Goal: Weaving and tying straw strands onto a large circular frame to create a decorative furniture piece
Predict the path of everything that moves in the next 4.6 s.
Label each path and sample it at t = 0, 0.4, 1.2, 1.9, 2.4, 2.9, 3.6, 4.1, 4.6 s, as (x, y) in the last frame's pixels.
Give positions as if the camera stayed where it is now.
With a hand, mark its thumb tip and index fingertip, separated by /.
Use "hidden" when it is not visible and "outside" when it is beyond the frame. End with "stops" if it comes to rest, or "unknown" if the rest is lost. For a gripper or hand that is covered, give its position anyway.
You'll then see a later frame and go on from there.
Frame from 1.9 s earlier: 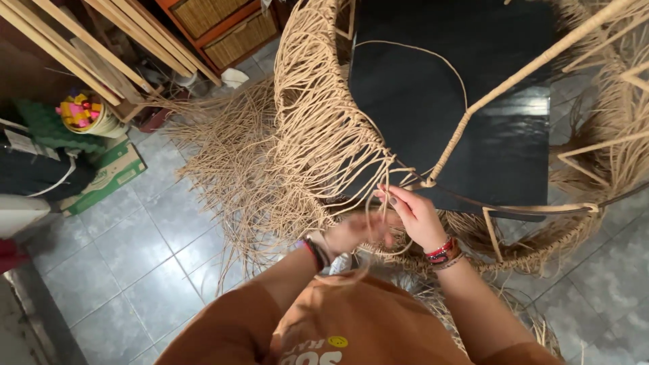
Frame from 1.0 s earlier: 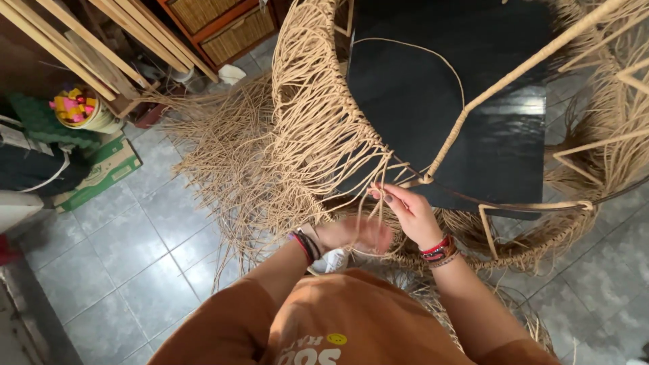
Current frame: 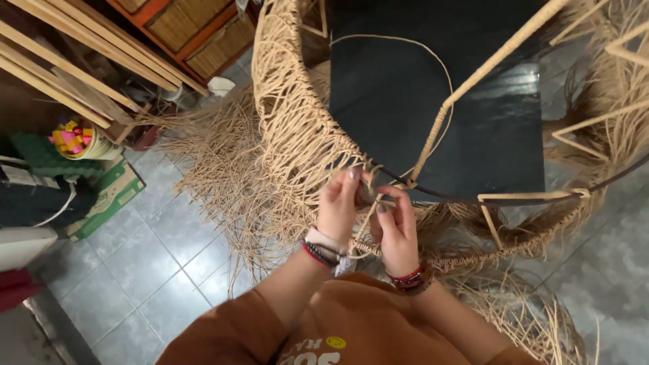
tan straw strand: (369, 189) (376, 163) (363, 179) (363, 182) (312, 173) hidden hidden hidden hidden
left hand: (363, 174)/(373, 181) (385, 127)/(386, 126) (349, 171)/(363, 175) (366, 195)/(371, 194) (296, 172)/(302, 156) (272, 194)/(283, 194) (363, 251)/(366, 251) outside outside
right hand: (383, 208)/(379, 191) (387, 211)/(373, 210) (371, 229)/(359, 230) (383, 175)/(386, 169) (366, 163)/(373, 157) (368, 161)/(369, 144) (364, 284)/(374, 266) outside outside

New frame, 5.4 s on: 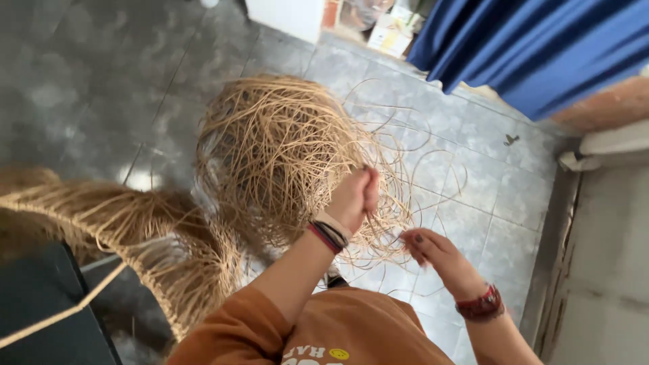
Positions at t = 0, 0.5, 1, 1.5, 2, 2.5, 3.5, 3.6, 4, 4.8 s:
tan straw strand: (377, 215) (397, 252) (419, 279) (421, 282) (420, 255) (439, 268) (444, 258) (424, 260) (434, 251) (435, 293)
left hand: (366, 172)/(373, 184) (393, 249)/(399, 248) (410, 301)/(406, 303) (397, 185)/(410, 193) (420, 278)/(423, 272) (419, 317)/(422, 323) (409, 271)/(419, 256) (411, 213)/(428, 208) (413, 278)/(409, 303) (454, 281)/(490, 298)
right hand: (415, 234)/(399, 238) (402, 250)/(392, 261) (420, 241)/(398, 254) (438, 325)/(433, 344) (421, 247)/(409, 256) (460, 221)/(438, 214) (451, 249)/(434, 255) (434, 270)/(420, 280) (428, 241)/(408, 228) (411, 306)/(400, 324)

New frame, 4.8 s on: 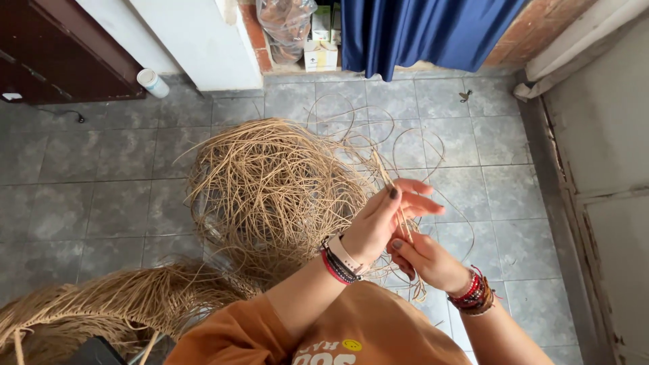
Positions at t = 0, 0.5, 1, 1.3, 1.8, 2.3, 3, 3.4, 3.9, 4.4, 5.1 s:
tan straw strand: (400, 213) (407, 218) (420, 235) (430, 237) (425, 222) (393, 240) outside outside outside outside outside
left hand: (395, 188)/(430, 190) (364, 174)/(381, 185) (418, 238)/(402, 254) (415, 244)/(414, 235) (433, 250)/(402, 195) (383, 291)/(343, 259) outside outside outside outside outside
right hand: (395, 239)/(394, 259) (439, 242)/(426, 250) (451, 248)/(441, 250) (453, 240)/(447, 235) (450, 214)/(453, 212) (417, 217)/(421, 212) outside outside outside outside outside

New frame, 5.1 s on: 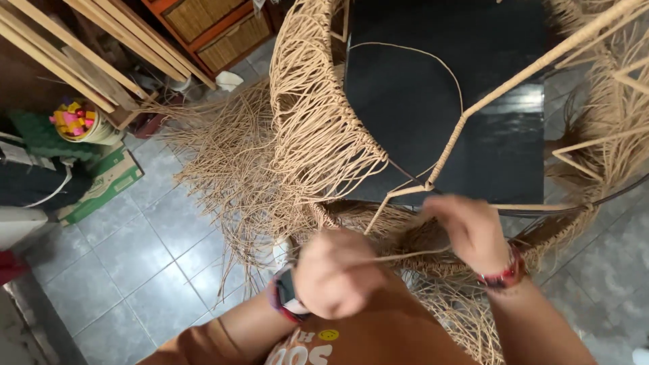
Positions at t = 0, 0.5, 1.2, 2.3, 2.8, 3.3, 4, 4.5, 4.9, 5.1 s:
tan straw strand: (398, 257) (400, 181) (412, 195) (391, 217) (393, 216) (386, 211) (385, 215) (378, 216) (380, 204) (383, 198)
left hand: (360, 273)/(379, 266) (399, 183)/(395, 174) (408, 189)/(409, 185) (389, 235)/(399, 227) (386, 262)/(380, 264) (387, 231)/(394, 238) (377, 255)/(374, 269) (377, 233)/(380, 245) (367, 237)/(374, 246) (376, 228)/(383, 233)
right hand: (442, 204)/(425, 205) (409, 177)/(409, 156) (416, 208)/(417, 205) (399, 208)/(396, 206) (394, 211)/(390, 199) (393, 209)/(384, 198) (388, 208)/(377, 201) stops

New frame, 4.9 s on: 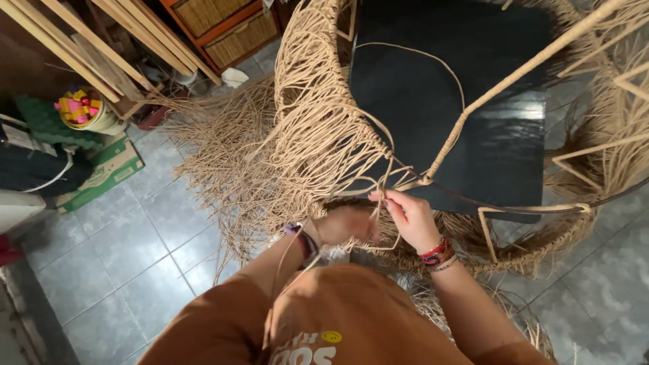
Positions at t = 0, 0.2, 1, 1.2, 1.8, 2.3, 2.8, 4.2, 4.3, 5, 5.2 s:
tan straw strand: (380, 198) (383, 192) (373, 189) (371, 189) (366, 179) (384, 166) (396, 145) (347, 176) (336, 175) hidden hidden
left hand: (365, 231)/(372, 241) (375, 222)/(382, 226) (346, 232)/(344, 233) (351, 214)/(361, 218) (373, 189)/(378, 178) (398, 154)/(397, 154) (406, 110)/(412, 110) (331, 194)/(333, 193) (310, 186)/(310, 188) (362, 230)/(378, 230) (429, 322)/(447, 328)
right hand: (385, 202)/(377, 193) (387, 203)/(378, 194) (383, 198)/(374, 190) (383, 196)/(375, 189) (377, 200)/(370, 197) (397, 200)/(388, 190) (393, 211)/(382, 209) (392, 161)/(396, 157) (391, 161)/(396, 155) (394, 259)/(405, 240) (409, 318)/(421, 307)

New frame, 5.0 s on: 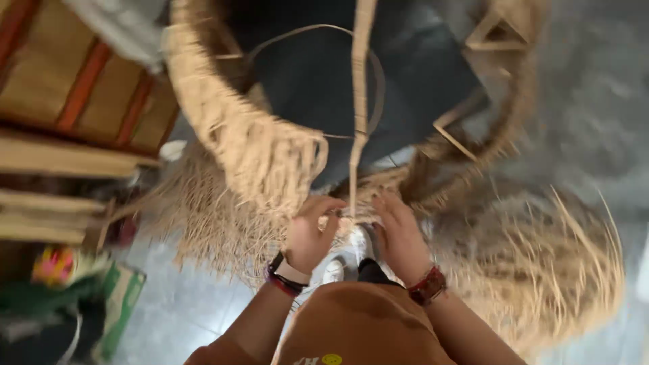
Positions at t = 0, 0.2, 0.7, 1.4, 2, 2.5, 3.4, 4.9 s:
tan straw strand: hidden hidden hidden (547, 358) outside outside outside outside
left hand: (335, 214)/(347, 206) (433, 254)/(449, 250) (569, 361)/(586, 357) (567, 360)/(565, 364) outside outside outside outside
right hand: (377, 220)/(374, 200) (421, 260)/(425, 244) outside/(572, 355) (549, 350)/(536, 344) outside outside outside outside

